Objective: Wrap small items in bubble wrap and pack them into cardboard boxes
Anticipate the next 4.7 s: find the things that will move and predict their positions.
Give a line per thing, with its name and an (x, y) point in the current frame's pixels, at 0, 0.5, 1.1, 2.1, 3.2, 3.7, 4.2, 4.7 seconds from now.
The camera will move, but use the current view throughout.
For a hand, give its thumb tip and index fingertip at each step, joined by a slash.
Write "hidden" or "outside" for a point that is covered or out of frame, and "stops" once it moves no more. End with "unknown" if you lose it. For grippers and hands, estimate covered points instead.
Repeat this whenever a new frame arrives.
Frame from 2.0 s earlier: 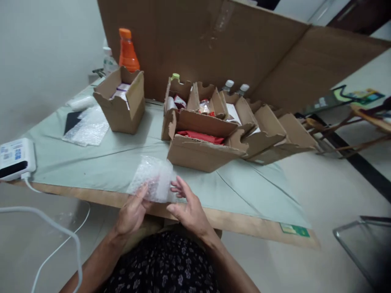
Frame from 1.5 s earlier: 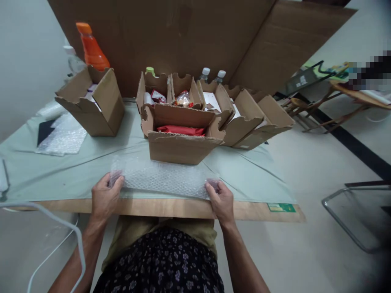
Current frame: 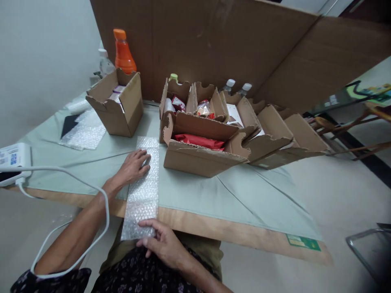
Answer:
long bubble wrap strip: (144, 189) (140, 177) (140, 180) (142, 173) (137, 177) (136, 176) (137, 179) (135, 183)
left hand: (148, 164)/(151, 157) (139, 204)/(148, 193) (127, 204)/(135, 194) (126, 194)/(125, 179) (124, 201)/(128, 190) (127, 195)/(126, 183) (126, 190)/(127, 180) (124, 185)/(123, 177)
right hand: (137, 242)/(134, 224) (150, 189)/(141, 184) (141, 172)/(133, 164) (146, 207)/(139, 197) (142, 197)/(136, 191) (145, 195)/(138, 189) (143, 198)/(137, 187) (138, 199)/(133, 188)

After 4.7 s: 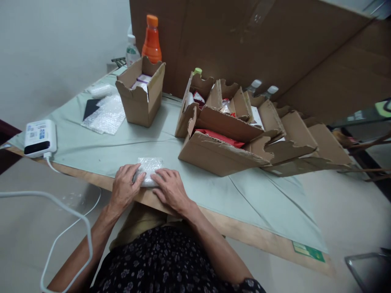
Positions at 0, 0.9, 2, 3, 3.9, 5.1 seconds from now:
long bubble wrap strip: (148, 173) (174, 205) (188, 150) (173, 89) stops
cardboard box with red snack packets: (221, 146) (221, 146) (221, 146) (188, 172) (175, 158) (170, 103)
left hand: (142, 172)/(141, 165) (175, 207)/(176, 184) (196, 157)/(196, 144) (168, 186)/(162, 184) (154, 158)/(152, 148) (163, 121)/(155, 113)
right hand: (154, 188)/(150, 177) (184, 210)/(184, 198) (215, 140)/(201, 138) (224, 200)/(227, 183) (189, 184)/(189, 169) (175, 165)/(176, 147)

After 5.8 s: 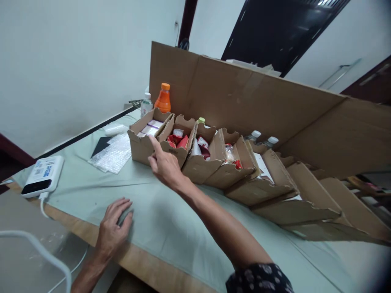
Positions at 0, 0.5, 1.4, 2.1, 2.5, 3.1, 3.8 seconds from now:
cardboard box with white and purple packs: (150, 136) (136, 154) (203, 197) (210, 192) stops
bubble wrap sheet: (117, 153) (117, 153) (117, 153) (117, 153) (120, 152) (197, 261) (200, 251)
left hand: (130, 212)/(132, 205) (111, 207)/(103, 194) (177, 206)/(171, 185) (129, 213)/(136, 205) (126, 211)/(130, 203) (156, 242)/(157, 207) (175, 222)/(174, 210)
right hand: (151, 159)/(149, 138) (143, 169)/(141, 171) (227, 225)/(227, 208) (124, 181)/(120, 177) (126, 164)/(123, 166) (241, 290)/(232, 291) (250, 286)/(243, 281)

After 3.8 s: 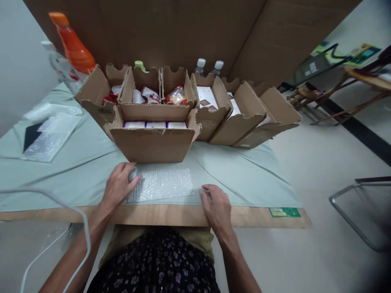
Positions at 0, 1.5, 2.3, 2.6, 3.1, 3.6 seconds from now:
bubble wrap sheet: (163, 184) (161, 189) (154, 119) stops
left hand: (138, 173)/(136, 165) (137, 188)/(142, 181) (132, 118)/(124, 133) (139, 123)/(124, 139) (136, 122)/(130, 124) (102, 123)/(105, 114)
right hand: (204, 190)/(201, 189) (185, 189)/(180, 180) (186, 122)/(176, 125) unknown

